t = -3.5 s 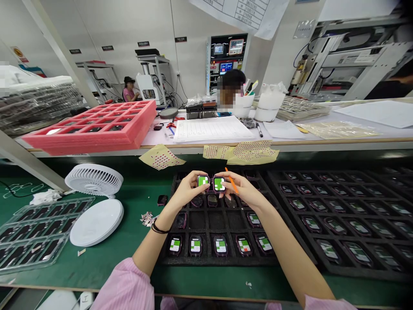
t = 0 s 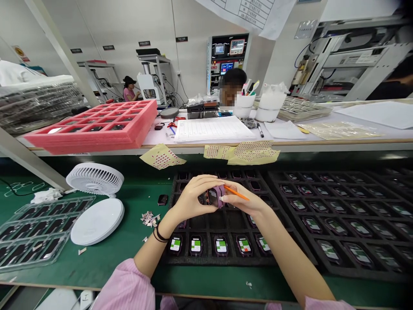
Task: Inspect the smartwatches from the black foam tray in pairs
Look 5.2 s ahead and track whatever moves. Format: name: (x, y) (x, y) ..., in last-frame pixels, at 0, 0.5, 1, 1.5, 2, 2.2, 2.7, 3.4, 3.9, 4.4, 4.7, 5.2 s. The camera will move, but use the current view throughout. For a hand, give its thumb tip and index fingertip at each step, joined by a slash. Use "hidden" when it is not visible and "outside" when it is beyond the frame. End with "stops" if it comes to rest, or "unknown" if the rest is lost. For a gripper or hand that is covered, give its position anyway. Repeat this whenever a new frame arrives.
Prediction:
orange stick tool: (236, 193) (235, 199) (265, 195) (268, 199) (268, 199) (269, 202) (267, 201) (236, 183) stops
purple smartwatch body: (213, 197) (211, 199) (212, 191) (213, 191) (215, 191) (216, 192) (216, 193) (216, 187) stops
purple smartwatch body: (221, 195) (219, 196) (218, 189) (219, 190) (220, 189) (222, 190) (222, 191) (223, 185) stops
left hand: (217, 203)/(225, 186) (218, 205)/(226, 189) (215, 198)/(219, 178) (215, 200)/(219, 179) (215, 200)/(221, 181) (218, 202)/(223, 182) (217, 202)/(222, 182) (223, 198)/(219, 175) (222, 197)/(219, 178) (221, 195)/(217, 180) (220, 194)/(215, 180) (221, 195)/(214, 186)
right hand: (220, 200)/(210, 186) (216, 203)/(208, 188) (265, 182)/(240, 197) (266, 186)/(239, 197) (264, 184)/(240, 198) (265, 186)/(239, 199) (266, 188)/(239, 197) (220, 187)/(236, 189) (219, 187)/(234, 191) (219, 188)/(237, 191) stops

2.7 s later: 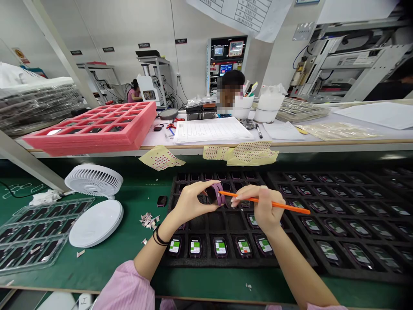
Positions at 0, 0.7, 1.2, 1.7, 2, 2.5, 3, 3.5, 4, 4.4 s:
orange stick tool: (265, 202) (234, 184) (234, 184) (236, 186) (236, 186) (236, 186) (237, 184) (240, 187) (234, 211) (283, 209)
purple smartwatch body: (214, 195) (214, 188) (214, 188) (215, 188) (215, 187) (215, 187) (210, 183) (198, 188) (196, 223) (196, 222)
purple smartwatch body: (220, 193) (221, 186) (220, 185) (222, 184) (222, 184) (221, 184) (220, 182) (220, 191) (217, 221) (217, 223)
left hand: (216, 203)/(221, 183) (222, 199)/(217, 177) (221, 199)/(218, 179) (220, 196)/(216, 181) (219, 196)/(214, 182) (220, 196)/(212, 187) (215, 192)/(209, 175) (205, 199)/(200, 180) (191, 225)/(191, 217) (193, 223)/(195, 214)
right hand: (264, 189)/(238, 199) (219, 188)/(234, 190) (218, 189)/(233, 192) (217, 189)/(235, 192) (217, 189)/(235, 194) (218, 189)/(236, 193) (222, 183)/(238, 191) (222, 190)/(238, 196) (222, 215)/(232, 219) (270, 211)/(272, 214)

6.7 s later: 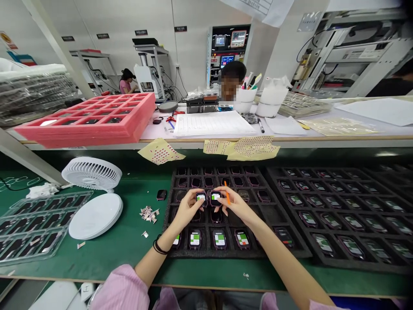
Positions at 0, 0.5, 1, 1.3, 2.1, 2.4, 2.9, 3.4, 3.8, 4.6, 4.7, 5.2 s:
orange stick tool: (227, 193) (227, 192) (229, 188) (233, 170) stops
purple smartwatch body: (201, 199) (202, 199) (202, 194) (203, 173) (203, 173) (204, 172) (203, 173) (204, 173) (202, 177) stops
purple smartwatch body: (215, 198) (216, 200) (217, 196) (220, 176) (220, 173) (221, 173) (221, 175) (221, 174) (224, 176) (222, 176) (224, 176) (226, 178)
left hand: (205, 198)/(203, 192) (204, 197)/(204, 192) (201, 187)/(204, 184) (202, 168)/(206, 163) (206, 169)/(206, 164) (209, 173)/(206, 164) (208, 172)/(207, 165) (210, 177)/(206, 165) (207, 170)/(207, 170) stops
right hand: (217, 198)/(214, 191) (216, 198)/(214, 192) (217, 190)/(215, 185) (220, 170)/(216, 168) (221, 174)/(218, 167) (219, 177)/(216, 168) (219, 173)/(218, 169) (218, 182)/(217, 168) (220, 171)/(219, 171) (217, 181)/(217, 171) (218, 176)/(219, 171) (218, 175)/(220, 172)

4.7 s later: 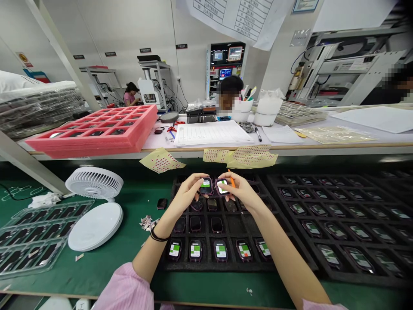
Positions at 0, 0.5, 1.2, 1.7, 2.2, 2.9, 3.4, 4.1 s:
left hand: (205, 179)/(209, 177) (205, 179)/(208, 178) (210, 187)/(207, 174) (207, 180)/(206, 178) (209, 183)/(206, 178) (208, 185)/(207, 171) (206, 179)/(207, 174) (206, 179)/(206, 174)
right hand: (217, 185)/(218, 180) (218, 184)/(220, 181) (220, 184)/(219, 178) (221, 181)/(218, 178) (220, 184)/(218, 179) (219, 190)/(218, 177) (223, 178)/(222, 177) (220, 188)/(218, 176)

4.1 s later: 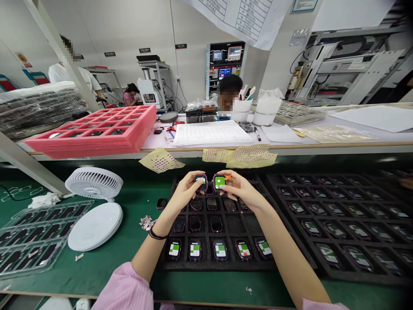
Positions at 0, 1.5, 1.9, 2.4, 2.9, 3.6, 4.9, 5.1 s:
orange stick tool: (228, 177) (224, 187) (225, 191) (264, 179) (273, 198) (270, 202) (231, 185) (231, 183)
purple smartwatch body: (201, 183) (210, 196) (209, 200) (211, 197) (212, 197) (213, 197) (212, 193) (209, 188)
purple smartwatch body: (220, 182) (218, 193) (217, 197) (217, 195) (218, 195) (219, 194) (219, 190) (218, 187)
left hand: (205, 179)/(205, 174) (213, 202)/(220, 184) (215, 204)/(221, 187) (214, 204)/(217, 184) (215, 205)/(217, 183) (215, 205)/(219, 184) (220, 202)/(216, 181) (216, 198)/(212, 177)
right hand: (219, 188)/(218, 175) (219, 197)/(211, 186) (215, 203)/(209, 187) (255, 177)/(239, 176) (271, 189)/(245, 202) (264, 194)/(239, 203) (215, 192)/(230, 191) (219, 188)/(231, 190)

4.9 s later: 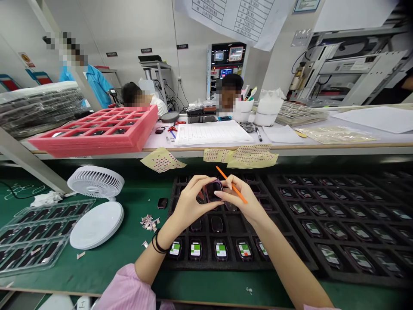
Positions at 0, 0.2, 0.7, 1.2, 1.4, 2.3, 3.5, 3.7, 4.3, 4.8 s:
orange stick tool: (232, 185) (232, 183) (238, 182) (266, 216) (272, 227) (205, 239) (238, 179) (236, 182) stops
purple smartwatch body: (214, 192) (210, 188) (200, 180) (236, 222) stops
purple smartwatch body: (221, 189) (220, 187) (220, 185) (251, 220) (254, 224) stops
purple smartwatch body: (175, 248) (175, 248) (175, 248) hidden hidden (172, 251) (204, 190) stops
purple smartwatch body: (196, 249) (196, 249) (196, 249) (196, 249) (196, 249) (193, 250) (223, 188) stops
left hand: (221, 202)/(217, 181) (217, 198)/(213, 177) (210, 190)/(202, 170) (240, 235)/(237, 215) (224, 224)/(220, 216) (169, 256)/(179, 243) (206, 185)/(207, 177) (205, 180)/(206, 177) (208, 182)/(209, 180) (205, 181)/(209, 179)
right hand: (217, 192)/(231, 191) (220, 188)/(232, 190) (224, 185)/(238, 189) (252, 218)/(264, 224) (253, 229)/(258, 234) (196, 248)/(193, 240) (226, 185)/(220, 177) (225, 187)/(219, 178) (223, 188)/(218, 180) (224, 184)/(218, 180)

